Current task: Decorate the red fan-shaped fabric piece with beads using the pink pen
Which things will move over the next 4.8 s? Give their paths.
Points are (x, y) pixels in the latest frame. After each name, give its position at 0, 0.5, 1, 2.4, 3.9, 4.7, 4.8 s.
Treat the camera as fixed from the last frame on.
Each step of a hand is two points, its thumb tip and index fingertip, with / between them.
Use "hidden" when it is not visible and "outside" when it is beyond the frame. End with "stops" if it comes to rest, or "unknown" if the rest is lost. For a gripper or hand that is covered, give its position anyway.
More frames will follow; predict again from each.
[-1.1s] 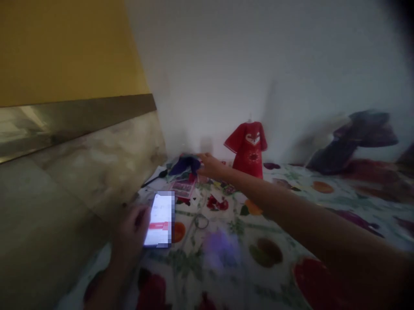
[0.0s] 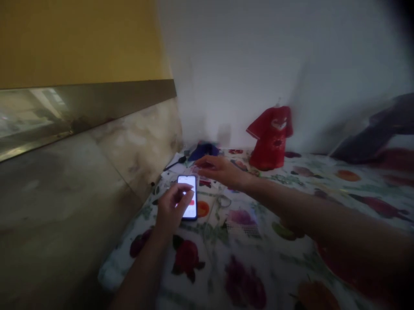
small clear sheet of beads: (195, 171) (196, 180) (202, 198) outside outside outside outside
left hand: (191, 190)/(191, 189) (195, 194)/(194, 197) (204, 201)/(202, 206) outside outside outside outside
right hand: (197, 172)/(194, 169) (198, 183)/(195, 183) (208, 195)/(202, 195) outside outside outside outside

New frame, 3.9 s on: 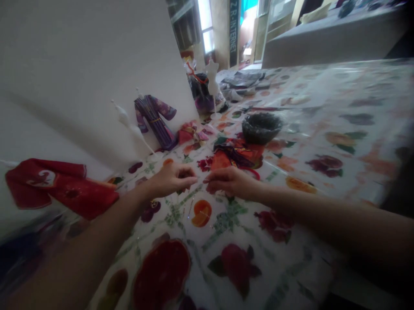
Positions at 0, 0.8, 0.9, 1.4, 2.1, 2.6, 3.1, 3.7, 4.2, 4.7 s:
bundle of blue and multicolored fabric scraps: (26, 244) (26, 244) (26, 244) (26, 244) (26, 244) (26, 244) (26, 244) (34, 237) (6, 238) outside
left hand: (200, 181)/(195, 185) (199, 171)/(198, 173) (199, 171)/(199, 174) (193, 178)/(195, 181) (185, 181)/(195, 177) (163, 224)/(175, 215) outside (39, 231)/(36, 226) outside outside
right hand: (207, 185)/(203, 185) (215, 179)/(213, 180) (215, 180)/(212, 180) (216, 185)/(214, 185) (219, 187)/(219, 187) (215, 184)/(209, 178) (122, 226)/(123, 223) (52, 256)/(60, 253) (61, 243)/(72, 243) (37, 247)/(45, 237)

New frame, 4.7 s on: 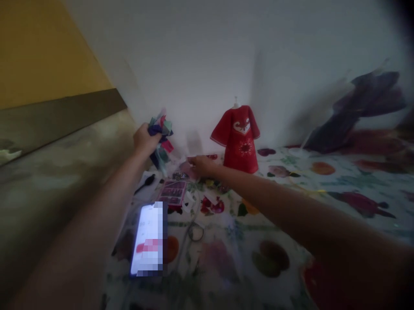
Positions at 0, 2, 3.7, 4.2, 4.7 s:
bundle of blue and multicolored fabric scraps: (159, 139) (149, 153) (184, 159) (183, 168) (183, 168)
left hand: (160, 135)/(156, 132) (148, 150)/(146, 147) (190, 165)/(188, 161) unknown
right hand: (189, 170)/(191, 166) (180, 168)/(182, 158) (215, 164)/(207, 157) (283, 194)/(267, 187) outside

